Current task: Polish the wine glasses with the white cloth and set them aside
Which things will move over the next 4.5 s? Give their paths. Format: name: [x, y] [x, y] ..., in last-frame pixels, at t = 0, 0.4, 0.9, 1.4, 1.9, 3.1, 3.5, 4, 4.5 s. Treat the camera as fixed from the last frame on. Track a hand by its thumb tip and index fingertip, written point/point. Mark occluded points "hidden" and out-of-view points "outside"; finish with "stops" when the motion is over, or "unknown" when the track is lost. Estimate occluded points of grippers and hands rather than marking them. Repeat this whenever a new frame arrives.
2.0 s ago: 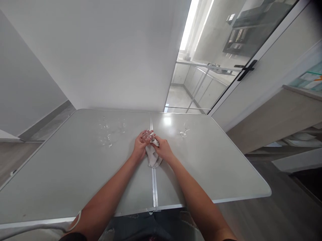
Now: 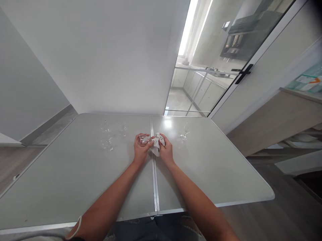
white cloth: [156, 145] [161, 144] [159, 146] [154, 146] [156, 146] [172, 138] [202, 145] [194, 149] [193, 149]
clear wine glass: [146, 140] [147, 141] [147, 140] [142, 139] [144, 139] [184, 135] [222, 132] [200, 132] [199, 129]
left hand: [153, 143]/[144, 136] [153, 143]/[145, 136] [154, 143]/[145, 136] [150, 140]/[142, 136] [150, 141]/[143, 135] [157, 148]/[148, 133] [151, 140]/[154, 138] [150, 140]/[156, 142] [150, 140]/[156, 144]
right hand: [160, 141]/[159, 134] [165, 138]/[163, 133] [162, 138]/[159, 134] [163, 138]/[158, 134] [163, 137]/[159, 133] [175, 138]/[171, 135] [212, 134]/[211, 134] [197, 136]/[197, 137] [197, 138]/[198, 136]

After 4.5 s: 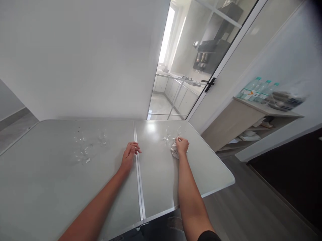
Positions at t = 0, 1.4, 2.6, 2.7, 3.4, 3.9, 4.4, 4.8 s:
white cloth: [175, 150] [142, 155] [148, 147] [148, 147] [143, 139] [148, 137] [150, 138] [143, 145]
clear wine glass: [82, 155] [125, 151] [126, 142] [129, 142] [140, 144] [144, 142] [145, 142] [142, 145]
left hand: [134, 146]/[139, 150] [125, 142]/[136, 148] [133, 144]/[133, 144] [132, 144]/[135, 144] [138, 146]/[140, 153] [141, 150]/[138, 156] [141, 150]/[137, 154] [142, 153]/[136, 157]
right hand: [177, 140]/[178, 138] [133, 138]/[135, 142] unknown

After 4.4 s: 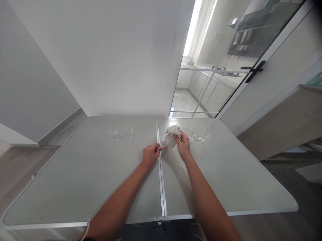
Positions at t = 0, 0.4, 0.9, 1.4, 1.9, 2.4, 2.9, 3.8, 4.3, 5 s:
white cloth: [172, 135] [165, 142] [169, 148] [170, 148] [168, 145] [168, 145] [176, 139] [164, 138] [169, 133] [166, 141]
clear wine glass: [167, 139] [164, 142] [167, 148] [166, 148] [166, 145] [166, 145] [169, 141] [162, 140] [159, 141] [165, 141]
left hand: [163, 147]/[159, 151] [163, 150]/[157, 153] [164, 152]/[162, 161] [163, 151]/[160, 160] [164, 150]/[160, 155] [164, 151]/[159, 155] [163, 148]/[163, 154] [158, 145]/[160, 151] [161, 150]/[156, 154] [162, 147]/[159, 154]
right hand: [173, 134]/[174, 137] [168, 142]/[171, 143] [173, 143]/[174, 146] [170, 139]/[171, 144] [172, 136]/[174, 140] [171, 137]/[173, 141] [185, 131]/[184, 133] [173, 135]/[165, 135] [157, 146]/[155, 146] [173, 134]/[167, 135]

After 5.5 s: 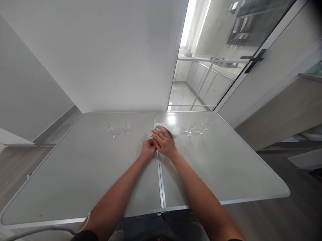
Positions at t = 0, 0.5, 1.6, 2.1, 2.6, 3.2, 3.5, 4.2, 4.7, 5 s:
white cloth: [164, 129] [160, 136] [156, 148] [155, 152] [156, 152] [165, 137] [159, 138] [163, 140] [163, 141] [160, 144]
clear wine glass: [156, 136] [159, 135] [150, 135] [149, 135] [149, 136] [147, 134] [144, 133] [148, 135] [149, 135] [150, 137]
left hand: [159, 142]/[156, 149] [160, 140]/[158, 147] [149, 134]/[151, 130] [144, 133]/[150, 131] [144, 133]/[148, 131] [150, 135]/[145, 129] [151, 136]/[141, 130] [155, 138]/[145, 132] [156, 139]/[146, 132] [156, 140]/[147, 131]
right hand: [154, 139]/[151, 138] [168, 129]/[159, 132] [151, 141]/[152, 144] [151, 138]/[152, 147] [151, 138]/[152, 144] [169, 130]/[166, 133] [165, 129]/[161, 130] [161, 136]/[163, 133] [161, 137]/[163, 137] [161, 138]/[160, 138]

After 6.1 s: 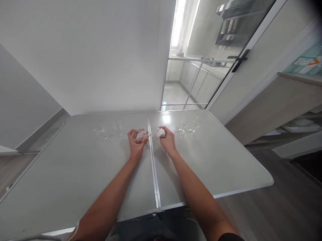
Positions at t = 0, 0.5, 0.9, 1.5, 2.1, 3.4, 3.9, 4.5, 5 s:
white cloth: [161, 133] [154, 139] [152, 140] [169, 133] [170, 131] [118, 129] [152, 142] [162, 138] [152, 144]
clear wine glass: [141, 135] [143, 136] [146, 137] [169, 124] stops
clear wine glass: [118, 129] [118, 129] [118, 129] [118, 129] [118, 129] [116, 132] [138, 135] [150, 135] [146, 138]
left hand: [148, 138]/[137, 132] [149, 138]/[139, 129] [153, 142]/[144, 129] [148, 137]/[148, 134] [148, 137]/[149, 135] unknown
right hand: [161, 136]/[157, 131] [153, 142]/[153, 140] [155, 142]/[154, 142] [169, 131]/[168, 134] [168, 131]/[168, 132] [122, 130]/[119, 126] [147, 137]/[145, 135] [156, 133]/[157, 125] [149, 149]/[145, 132]

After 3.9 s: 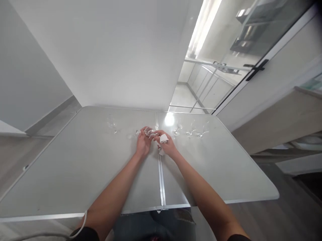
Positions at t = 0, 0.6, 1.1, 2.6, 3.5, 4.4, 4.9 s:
white cloth: [163, 142] [174, 139] [162, 143] [163, 144] [183, 137] [177, 138] [178, 136]
clear wine glass: [150, 133] [163, 134] [158, 137] [157, 139] [172, 137] [171, 140] [173, 138]
left hand: [142, 130]/[147, 128] [151, 133]/[153, 132] [149, 132]/[153, 132] [148, 130]/[151, 133] [154, 133]/[159, 135] [165, 144]/[165, 150] [166, 143]/[166, 148]
right hand: [159, 136]/[156, 134] [168, 134]/[169, 126] [159, 148]/[157, 131] [158, 146]/[153, 135] [178, 135]/[177, 130] [173, 136]/[169, 131] [180, 130]/[174, 133]

